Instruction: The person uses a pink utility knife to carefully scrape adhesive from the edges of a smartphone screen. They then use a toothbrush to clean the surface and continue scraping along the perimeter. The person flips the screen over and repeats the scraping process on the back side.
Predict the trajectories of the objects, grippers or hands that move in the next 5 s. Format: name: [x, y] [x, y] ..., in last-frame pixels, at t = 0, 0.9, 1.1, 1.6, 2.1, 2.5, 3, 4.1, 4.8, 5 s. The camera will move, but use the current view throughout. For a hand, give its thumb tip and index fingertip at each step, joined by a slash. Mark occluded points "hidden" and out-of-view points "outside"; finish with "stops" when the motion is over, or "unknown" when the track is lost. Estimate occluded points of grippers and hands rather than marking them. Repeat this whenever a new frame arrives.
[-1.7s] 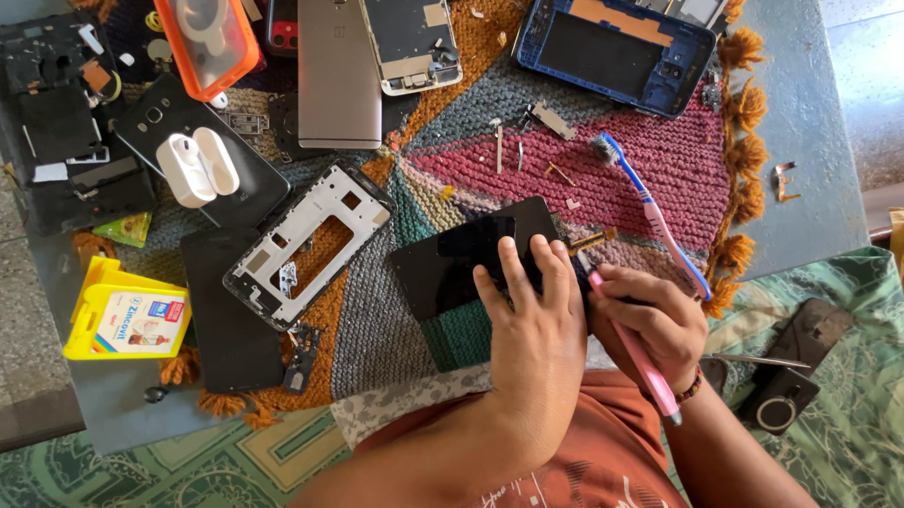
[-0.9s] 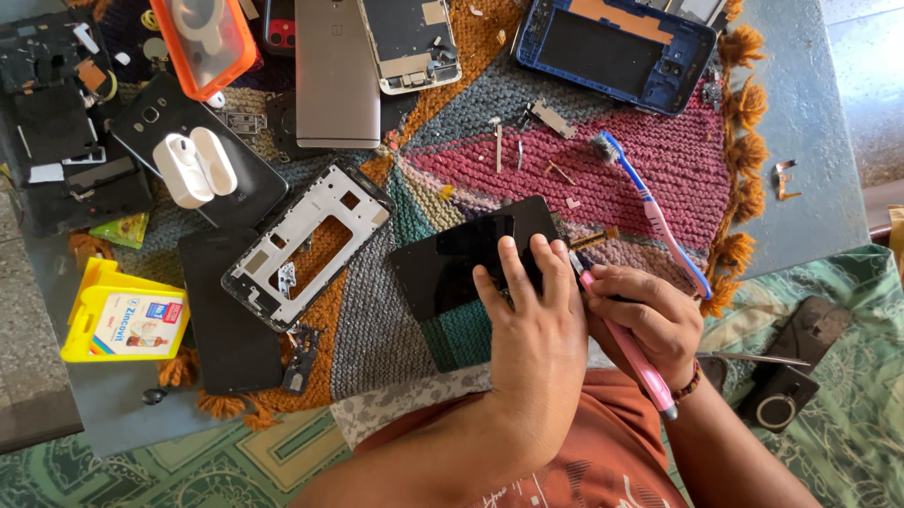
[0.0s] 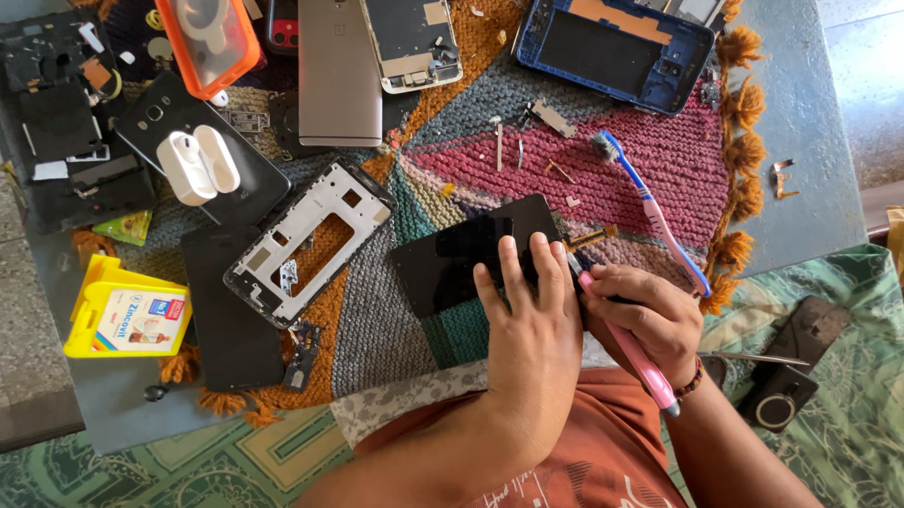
pink utility knife: [627, 339] [626, 336] [633, 331] [739, 223] [675, 186] stops
blue and pink toothbrush: [654, 210] [654, 210] [654, 210] [654, 210] [655, 206] [656, 244] [611, 282] [603, 275] [616, 291] [619, 293]
right hand: [580, 300]/[594, 300] [578, 300]/[593, 296] [588, 292]/[604, 289] [700, 233]/[697, 246] [659, 227]/[673, 221] [661, 260]/[664, 235] [619, 313]/[608, 279] [612, 298]/[602, 269] [639, 327]/[616, 302] [632, 321]/[617, 295]

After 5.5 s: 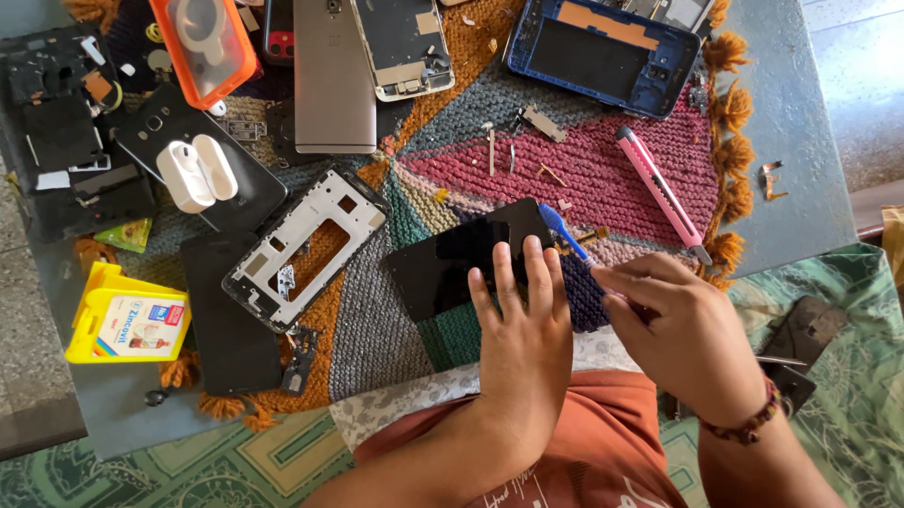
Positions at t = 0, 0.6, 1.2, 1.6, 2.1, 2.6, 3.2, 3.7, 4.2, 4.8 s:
pink utility knife: [661, 192] [661, 192] [667, 193] [668, 194] [781, 257] [625, 325] [615, 321] stops
blue and pink toothbrush: [600, 275] [642, 232] [642, 192] [621, 201] stops
right hand: [611, 301]/[598, 273] [642, 258]/[648, 236] [677, 225]/[693, 197] [683, 226]/[695, 195] [740, 263]/[768, 252] [583, 284]/[600, 285] [577, 284]/[592, 285] stops

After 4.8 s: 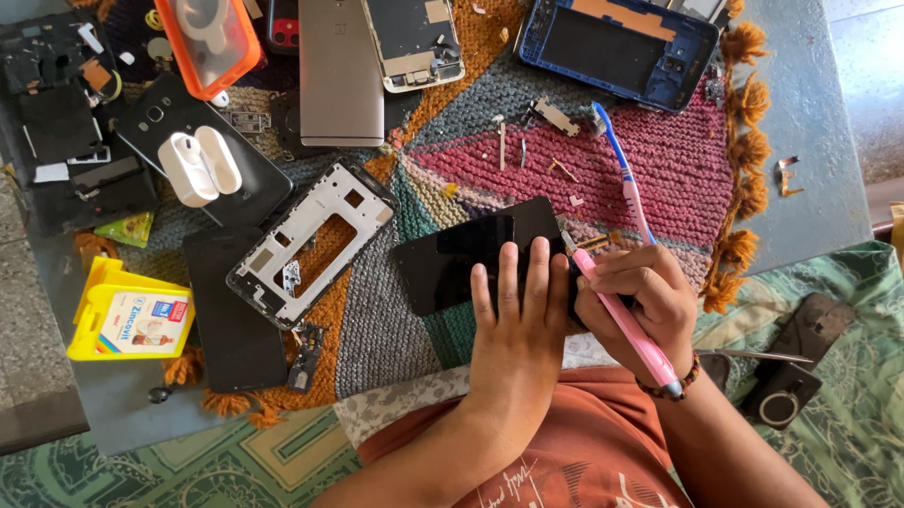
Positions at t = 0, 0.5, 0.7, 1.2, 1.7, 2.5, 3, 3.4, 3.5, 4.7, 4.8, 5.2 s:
pink utility knife: [623, 317] [624, 319] [623, 317] [647, 314] [611, 282] [612, 311] [539, 422] [671, 420] [686, 379] [619, 340] [614, 341] [632, 320]
smartphone screen panel with flex cable: [480, 257] [480, 256] [480, 255] [481, 251] [483, 251] [524, 253] [476, 278] [481, 298] [476, 296] [456, 273] stops
left hand: [553, 323]/[555, 254] [552, 324]/[553, 254] [553, 323]/[554, 253] [576, 349]/[555, 267] [440, 310]/[399, 254] [443, 312]/[404, 259] [474, 316]/[399, 271] [455, 283]/[448, 237] [461, 279]/[465, 239] [506, 315]/[509, 264] stops
right hand: [583, 281]/[599, 281] [582, 280]/[598, 283] [584, 277]/[600, 281] [601, 269]/[620, 266] [564, 276]/[575, 256] [586, 312]/[584, 304] [513, 424]/[506, 397] [608, 420]/[600, 387] [666, 382]/[628, 307] [565, 312]/[564, 299] [562, 309]/[562, 298] [567, 290]/[581, 275]

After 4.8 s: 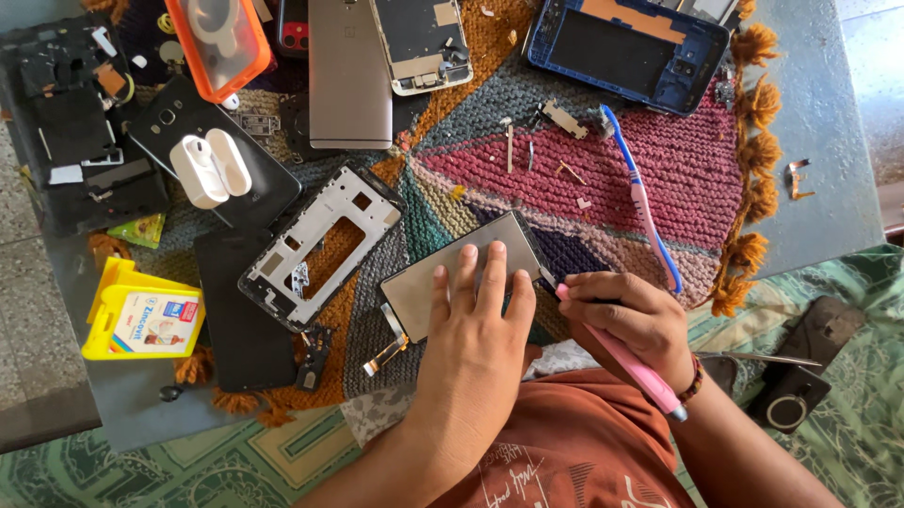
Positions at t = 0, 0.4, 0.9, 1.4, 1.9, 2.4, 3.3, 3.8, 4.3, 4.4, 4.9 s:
pink utility knife: [617, 347] [636, 327] [642, 323] [639, 316] [650, 314] [641, 335] [612, 352] [608, 354] [662, 341] [710, 313] [673, 193]
right hand: [565, 315]/[565, 304] [571, 295]/[585, 280] [572, 292]/[584, 279] [572, 289]/[584, 276] [573, 291]/[589, 283] [573, 304]/[585, 296] [562, 320]/[567, 311] [559, 322]/[567, 316] [582, 318]/[588, 319] [678, 270]/[659, 309] [648, 213]/[672, 198]

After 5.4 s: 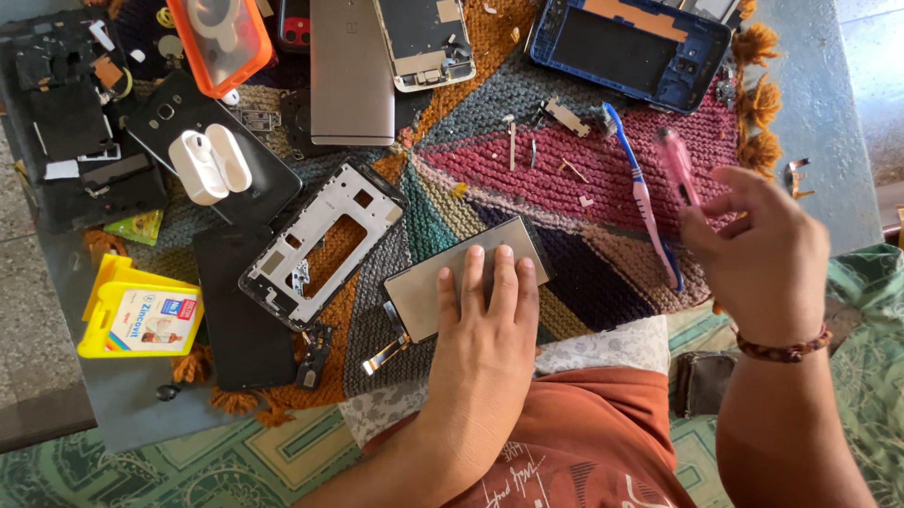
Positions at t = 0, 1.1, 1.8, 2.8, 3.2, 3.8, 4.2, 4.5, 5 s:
pink utility knife: [686, 190] [600, 298] [589, 305] [597, 307] [585, 312] [600, 304] [580, 301] [605, 308] [595, 312]
right hand: [689, 206]/[718, 174] [569, 290]/[590, 290] [562, 300]/[579, 299] [568, 286]/[595, 296] [558, 297]/[578, 299] [567, 292]/[597, 297] [560, 297]/[576, 297] [570, 289]/[599, 296] [562, 297]/[582, 300]

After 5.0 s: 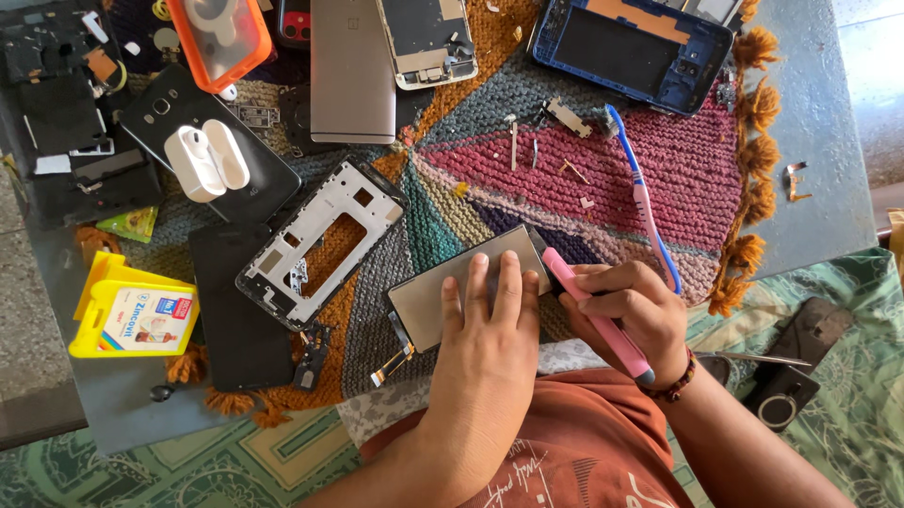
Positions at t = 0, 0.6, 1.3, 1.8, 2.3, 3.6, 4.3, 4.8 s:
pink utility knife: [596, 313] [647, 280] [651, 268] [645, 281] [608, 328] [581, 330] [603, 324] [591, 324]
left hand: [523, 328]/[524, 267] [520, 326]/[523, 277] [527, 355]/[518, 288] [526, 356]/[518, 286] [522, 353]/[517, 284] [514, 339]/[516, 284] [513, 337]/[516, 288] [507, 328]/[515, 285]
right hand: [564, 298]/[584, 301] [626, 263]/[628, 260] [605, 263]/[616, 256] [596, 276]/[612, 278] [568, 304]/[577, 308] [563, 327]/[553, 314] [563, 306]/[572, 303] [566, 317]/[560, 303]

